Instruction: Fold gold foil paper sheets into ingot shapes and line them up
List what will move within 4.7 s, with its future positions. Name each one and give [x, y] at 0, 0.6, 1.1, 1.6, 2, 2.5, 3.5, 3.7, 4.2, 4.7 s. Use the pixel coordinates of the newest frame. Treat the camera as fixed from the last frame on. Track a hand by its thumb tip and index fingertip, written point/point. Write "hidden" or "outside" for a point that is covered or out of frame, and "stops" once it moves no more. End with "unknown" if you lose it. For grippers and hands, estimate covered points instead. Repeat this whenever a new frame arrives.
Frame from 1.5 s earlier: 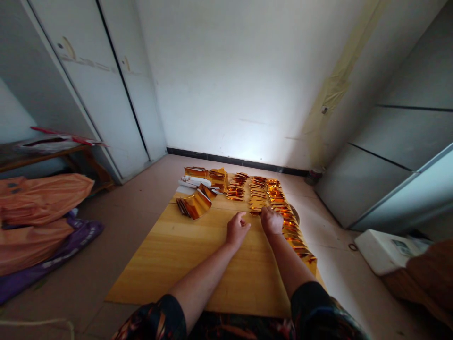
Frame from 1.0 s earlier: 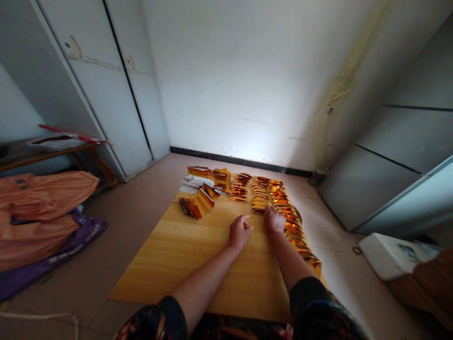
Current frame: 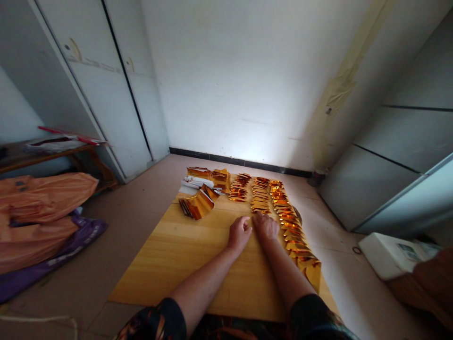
gold foil paper sheet with white back: hidden hidden [192, 202] [192, 203] [193, 202] [193, 202] [192, 202] [194, 202] [195, 202] [218, 205]
left hand: [247, 229]/[250, 219] [244, 229]/[247, 220] [205, 215]/[202, 211] [201, 214]/[201, 214] [200, 213]/[200, 214] [205, 212]/[203, 211] [204, 211]/[204, 208] [203, 212]/[204, 211] [201, 209]/[201, 212] [218, 216]/[220, 220]
right hand: [256, 216]/[258, 218] [254, 218]/[257, 220] [247, 227]/[248, 231] [247, 226]/[248, 230] [248, 227]/[248, 230] [248, 227]/[248, 231] [248, 227]/[248, 230] [248, 226]/[248, 230] [247, 226]/[248, 230] [236, 223]/[232, 223]

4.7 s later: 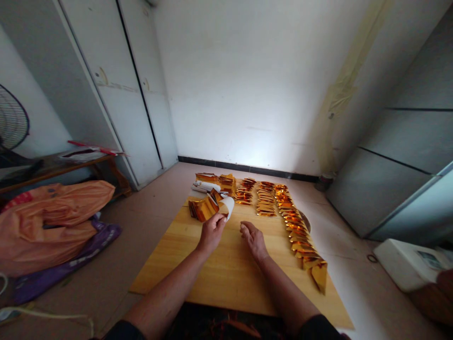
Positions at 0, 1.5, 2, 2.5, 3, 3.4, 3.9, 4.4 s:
gold foil paper sheet with white back: [224, 207] [236, 240] [233, 234] [232, 228] stops
left hand: [225, 218]/[227, 222] [232, 245]/[237, 241] [224, 235]/[233, 235] [219, 228]/[228, 214] [221, 236]/[232, 227] [221, 237]/[231, 227] [226, 235]/[232, 230] [225, 234]/[232, 234]
right hand: [242, 225]/[238, 225] [250, 258]/[242, 246] [244, 236]/[241, 236] [240, 224]/[242, 225] [241, 223]/[243, 224] [241, 221]/[243, 223] [241, 223]/[242, 223] [244, 225]/[242, 226]

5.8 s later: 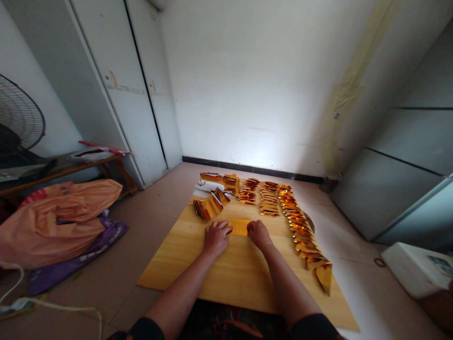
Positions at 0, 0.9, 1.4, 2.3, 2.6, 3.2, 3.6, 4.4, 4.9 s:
gold foil paper sheet with white back: [239, 228] [237, 226] [236, 229] [236, 227] [236, 229] [233, 230] [237, 233] [233, 219] [241, 221]
left hand: [224, 235]/[233, 230] [230, 235]/[232, 230] [226, 234]/[227, 216] [226, 234]/[228, 217] [227, 234]/[228, 215] [223, 232]/[226, 228] [226, 237]/[232, 235] [226, 224]/[226, 230] [237, 234]/[243, 231]
right hand: [253, 231]/[247, 230] [245, 231]/[246, 224] [246, 233]/[244, 228] [245, 240]/[244, 228] [247, 234]/[245, 229] [245, 236]/[238, 226] [247, 239]/[243, 239] [251, 227]/[252, 225] [246, 226]/[245, 227]

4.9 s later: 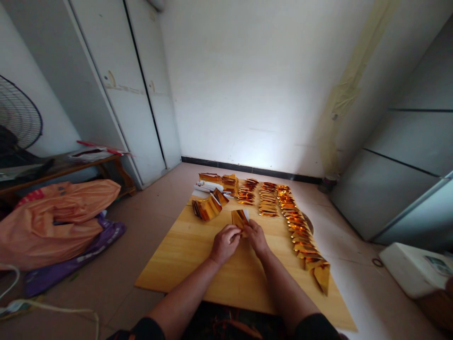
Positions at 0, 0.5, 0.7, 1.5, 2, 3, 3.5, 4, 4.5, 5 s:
gold foil paper sheet with white back: [240, 221] [243, 233] stops
left hand: [236, 234]/[242, 231] [231, 234]/[238, 234] [232, 236]/[235, 238] [229, 231]/[232, 231] [228, 229]/[232, 218] [228, 228]/[232, 223] [230, 229]/[233, 220] [229, 228]/[232, 219] [229, 229]/[231, 224] [233, 231]/[237, 232]
right hand: [245, 226]/[244, 227] [250, 234]/[246, 233] [252, 232]/[245, 223] stops

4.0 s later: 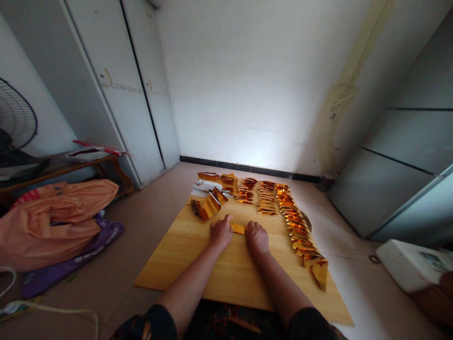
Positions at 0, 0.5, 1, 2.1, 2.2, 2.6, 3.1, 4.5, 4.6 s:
left hand: [228, 227]/[231, 218] [228, 228]/[230, 224] [232, 230]/[236, 231] [233, 230]/[234, 228] [231, 230]/[235, 228] [228, 230]/[235, 228] [231, 232]/[235, 222] [232, 230]/[234, 233] [233, 231]/[234, 233]

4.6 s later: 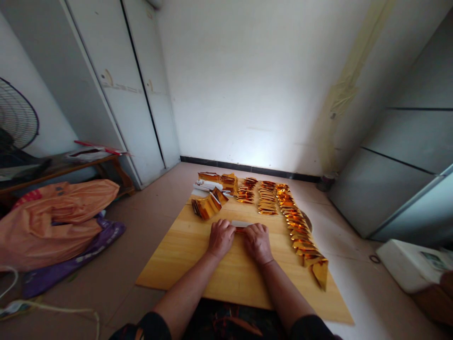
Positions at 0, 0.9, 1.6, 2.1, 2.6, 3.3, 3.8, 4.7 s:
right hand: [247, 235]/[243, 235] [251, 230]/[248, 232] [250, 230]/[251, 232] [250, 230]/[247, 229] [246, 231]/[248, 231] [256, 232]/[250, 231] [253, 231]/[250, 230] [251, 240]/[251, 226]

